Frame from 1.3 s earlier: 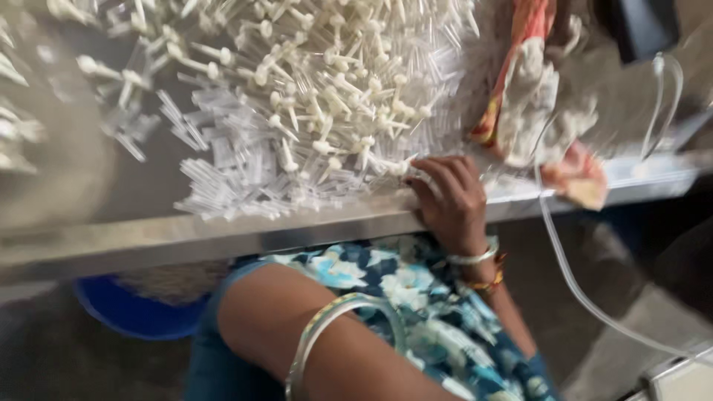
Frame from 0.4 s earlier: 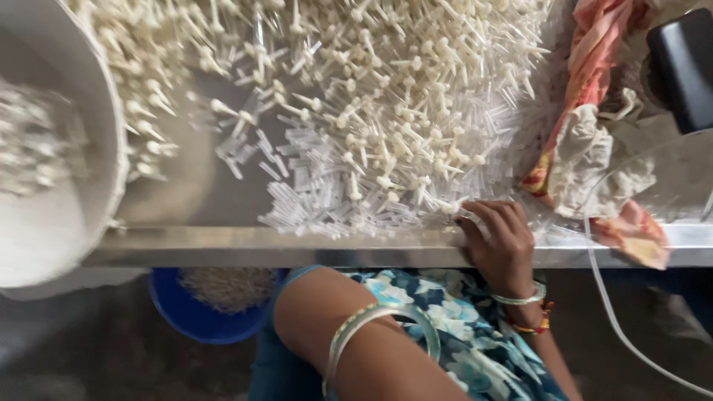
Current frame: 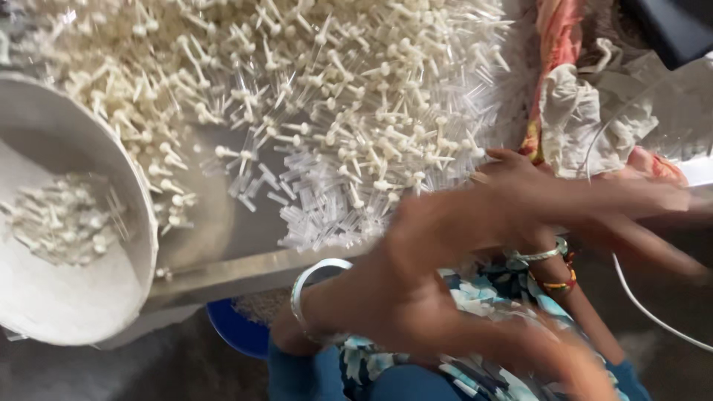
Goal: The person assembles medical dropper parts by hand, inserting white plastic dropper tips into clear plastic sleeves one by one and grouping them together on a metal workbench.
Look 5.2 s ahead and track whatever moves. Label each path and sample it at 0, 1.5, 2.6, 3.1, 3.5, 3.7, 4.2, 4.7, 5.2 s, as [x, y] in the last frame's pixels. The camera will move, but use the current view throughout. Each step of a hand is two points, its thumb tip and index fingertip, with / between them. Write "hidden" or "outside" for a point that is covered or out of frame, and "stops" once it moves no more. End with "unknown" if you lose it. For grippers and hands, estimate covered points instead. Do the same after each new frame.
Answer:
bunch of white dropper tips: hidden [359, 190] [384, 203] [331, 206] [368, 201] [391, 191] [369, 190] [424, 204] [470, 192]
white dropper tip: hidden hidden hidden hidden hidden hidden [438, 154] [461, 140] [512, 142]
left hand: [486, 228]/[492, 188] [385, 195]/[373, 175] [413, 194]/[407, 186] [363, 193]/[342, 190] [381, 201]/[363, 187] [391, 191]/[384, 173] [393, 192]/[384, 175] [410, 188]/[422, 176] [470, 205]/[463, 171]
right hand: [481, 182]/[491, 157] [469, 162]/[475, 137] [436, 234]/[436, 203] [440, 161]/[444, 130] [495, 151]/[492, 134] [470, 160]/[477, 137] [453, 159]/[443, 139] [466, 148]/[465, 128] [506, 157]/[509, 132]

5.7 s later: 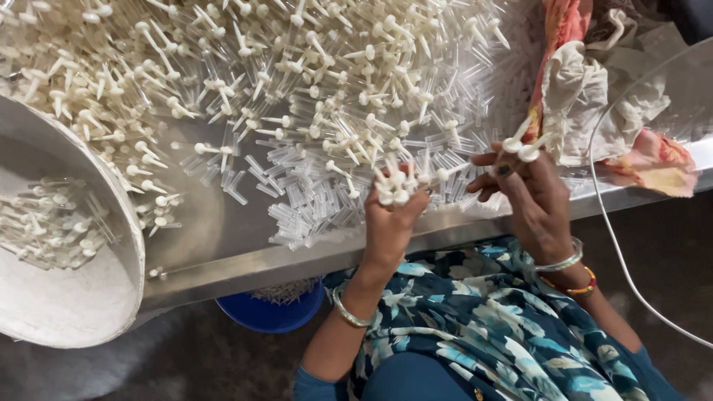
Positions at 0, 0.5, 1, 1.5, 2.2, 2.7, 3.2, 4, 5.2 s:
bunch of white dropper tips: [396, 187] [424, 199] [415, 191] [404, 196] [429, 238] [425, 243] [420, 253] [400, 268] [403, 272]
white dropper tip: [513, 144] [452, 155] [462, 159] hidden hidden hidden hidden hidden hidden
white dropper tip: [529, 151] [464, 165] [478, 167] hidden hidden hidden hidden hidden hidden
clear plastic sleeve: hidden hidden hidden hidden hidden hidden hidden [448, 207] [443, 271]
left hand: [425, 193]/[411, 168] [443, 207]/[438, 187] [445, 205]/[437, 178] [439, 211]/[422, 179] [449, 266]/[442, 217] [449, 272]/[440, 227] [446, 280]/[433, 234] [427, 289]/[407, 242] [428, 289]/[411, 245]
right hand: [502, 172]/[495, 150] [455, 173]/[451, 147] [454, 173]/[452, 148] [438, 216]/[435, 170] [462, 252]/[422, 211] [455, 264]/[420, 218] [450, 267]/[421, 234] [466, 216]/[461, 205] [442, 209]/[434, 196]

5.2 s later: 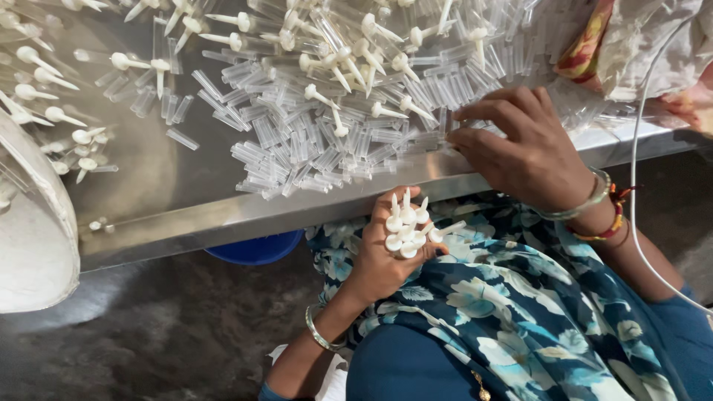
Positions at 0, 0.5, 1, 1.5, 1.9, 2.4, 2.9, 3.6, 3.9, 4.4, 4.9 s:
bunch of white dropper tips: [408, 227] [428, 239] [409, 227] [408, 229] [414, 230] [412, 239] [427, 246] [417, 234] [426, 236] stops
clear plastic sleeve: [455, 228] [468, 243] [456, 228] [453, 231] [455, 239] [458, 250] [460, 261] [456, 246] [460, 252] stops
left hand: [436, 248]/[419, 195] [446, 259]/[432, 198] [438, 249]/[421, 191] [436, 252]/[419, 191] [435, 251]/[414, 192] [433, 264]/[432, 226] [445, 272]/[417, 177] [437, 264]/[404, 169] [444, 267]/[412, 168] stops
right hand: [463, 155]/[455, 139] [473, 226]/[458, 219] [444, 158]/[435, 142] [466, 229]/[457, 215] [451, 231]/[447, 219] [461, 202]/[451, 190] [453, 223]/[455, 206] [456, 186]/[443, 170] [464, 210]/[453, 193] [472, 220]/[459, 205] [465, 208]/[455, 194]

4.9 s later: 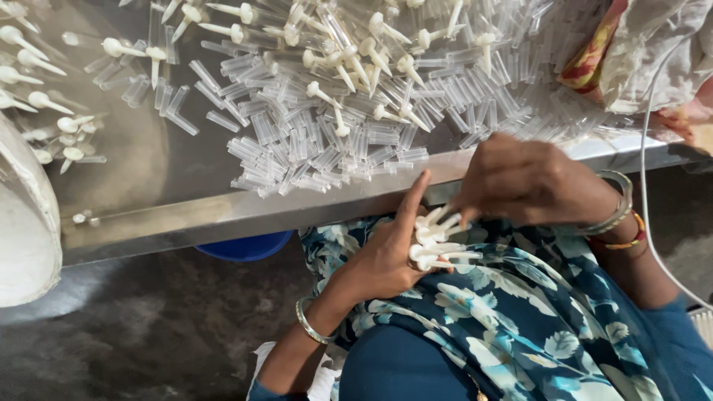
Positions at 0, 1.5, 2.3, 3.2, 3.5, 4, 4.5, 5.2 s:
bunch of white dropper tips: [433, 241] [432, 234] [439, 237] [419, 222] [423, 222] [418, 223] [416, 220] [422, 219]
clear plastic sleeve: [468, 255] [466, 244] hidden [459, 233] [458, 234] [454, 234] [457, 230] [455, 227]
left hand: [447, 267]/[422, 170] [451, 257]/[409, 168] [424, 251]/[417, 169] [436, 246]/[391, 156] [433, 245]/[394, 158] [440, 249]/[388, 163] [435, 246]/[390, 158] [440, 242]/[393, 159]
right hand: [475, 212]/[466, 197] [455, 112]/[470, 92] [459, 251]/[452, 228] [479, 214]/[467, 204] [476, 225]/[493, 205] [454, 196]/[457, 171] [480, 216]/[470, 207] [482, 183]/[491, 162]

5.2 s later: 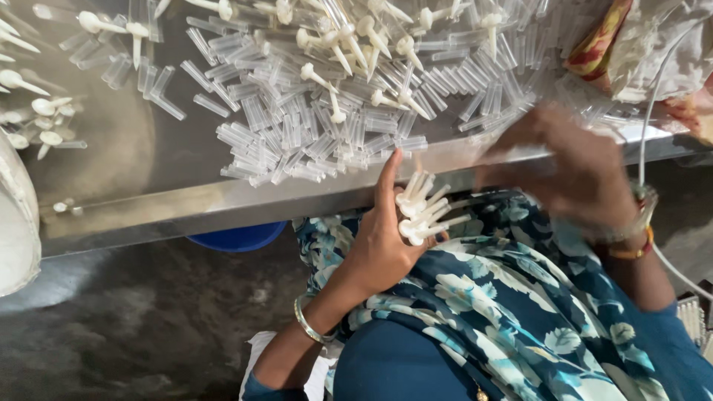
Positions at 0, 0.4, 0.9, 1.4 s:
left hand: [441, 235]/[393, 149] [446, 233]/[394, 147] [437, 230]/[396, 147] [417, 238]/[403, 148]
right hand: [485, 174]/[495, 152] [506, 76]/[508, 58] [468, 232]/[459, 207] [451, 248]/[466, 220]

